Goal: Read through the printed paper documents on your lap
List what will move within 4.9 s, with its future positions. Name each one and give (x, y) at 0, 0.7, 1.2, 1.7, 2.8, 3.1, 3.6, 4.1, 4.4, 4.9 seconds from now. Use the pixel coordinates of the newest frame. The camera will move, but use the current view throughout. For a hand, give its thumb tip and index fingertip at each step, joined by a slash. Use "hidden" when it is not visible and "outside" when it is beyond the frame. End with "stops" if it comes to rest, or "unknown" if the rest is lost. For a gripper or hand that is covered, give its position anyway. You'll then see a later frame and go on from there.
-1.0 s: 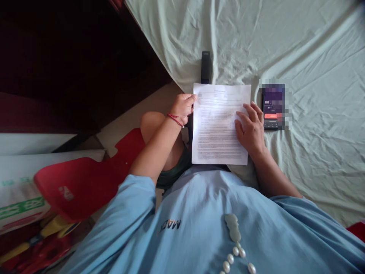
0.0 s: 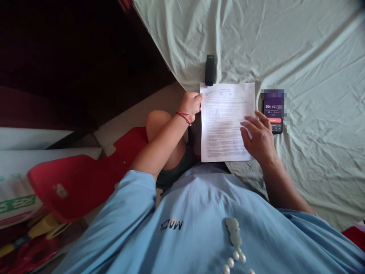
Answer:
stack of printed white paper sheets: (228, 122) (230, 122) (230, 122) (228, 123) (220, 131) stops
left hand: (207, 93)/(201, 100) (204, 95)/(203, 102) (207, 95)/(203, 101) (203, 96)/(198, 103) (197, 131)/(202, 132) (200, 134)/(209, 138) (204, 136)/(210, 136) (207, 137)/(209, 138) stops
right hand: (242, 128)/(238, 126) (218, 90)/(205, 72) (215, 95)/(202, 81) (217, 96)/(208, 78) (239, 124)/(232, 118) (239, 124)/(232, 118) (238, 124)/(231, 118) (244, 122)/(245, 110) (244, 123)/(243, 117) (243, 124)/(242, 130)

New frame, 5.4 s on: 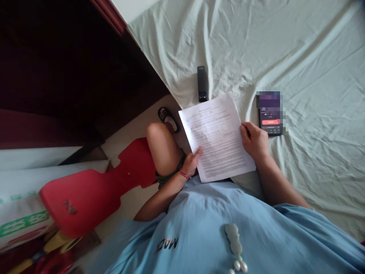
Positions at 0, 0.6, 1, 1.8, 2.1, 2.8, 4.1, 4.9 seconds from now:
left hand: (201, 147)/(206, 146) (206, 150)/(210, 151) (205, 150)/(210, 152) (200, 144)/(209, 149) (200, 144)/(209, 149) (201, 144)/(207, 152) (209, 149)/(210, 147) (198, 128)/(190, 138)
right hand: (242, 126)/(238, 126) (237, 110)/(229, 104) (221, 104)/(219, 109) (218, 109)/(210, 107) (215, 111)/(206, 106) (237, 150)/(229, 142) (240, 145)/(238, 135) (238, 148)/(233, 143)

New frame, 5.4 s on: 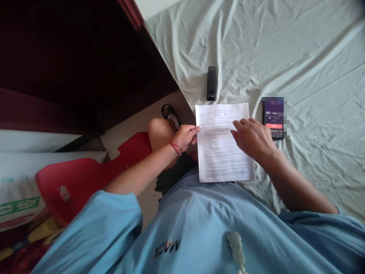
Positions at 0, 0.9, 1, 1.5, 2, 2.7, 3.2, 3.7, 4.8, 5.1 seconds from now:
left hand: (207, 125)/(198, 136) (199, 117)/(196, 118) (200, 115)/(196, 114) (201, 110)/(197, 111) (199, 111)/(196, 111) (202, 118)/(197, 122) (209, 161)/(202, 168) (206, 169)/(201, 175) (207, 182)/(206, 184) (207, 183)/(206, 182)
right hand: (232, 130)/(233, 130) (220, 121)/(214, 115) (220, 121)/(214, 115) (220, 121)/(213, 115) (237, 114)/(231, 107) (225, 118)/(218, 110) stops

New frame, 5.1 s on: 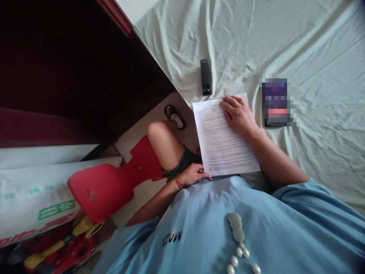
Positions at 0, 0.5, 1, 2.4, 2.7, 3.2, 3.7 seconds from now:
left hand: (212, 177)/(212, 176) (207, 174)/(206, 175) (180, 184)/(189, 179) (181, 181)/(187, 180) (172, 153)/(176, 151) (157, 125)/(158, 124) (156, 124)/(157, 125)

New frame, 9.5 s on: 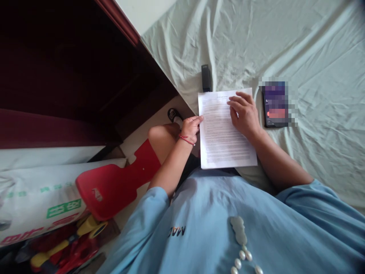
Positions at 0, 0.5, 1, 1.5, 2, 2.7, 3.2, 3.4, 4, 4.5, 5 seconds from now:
stack of printed white paper sheets: (227, 129) (229, 125) (229, 124) (229, 124) (225, 130) (221, 131) (221, 132) (220, 132) (221, 132) stops
left hand: (208, 115)/(203, 120) (207, 113)/(205, 118) (208, 111)/(205, 118) (208, 112)/(205, 119) (204, 117)/(202, 124) (198, 126)/(195, 132) (205, 139)/(209, 139) (208, 140)/(209, 140) (208, 139)/(208, 139) (207, 138)/(208, 138) (208, 139)/(206, 141)
right hand: (232, 106)/(222, 102) (223, 113)/(220, 118) (208, 98)/(197, 83) (212, 99)/(198, 87) (216, 106)/(205, 97) (241, 133)/(232, 132) (240, 132)/(232, 133) (238, 132)/(230, 131) stops

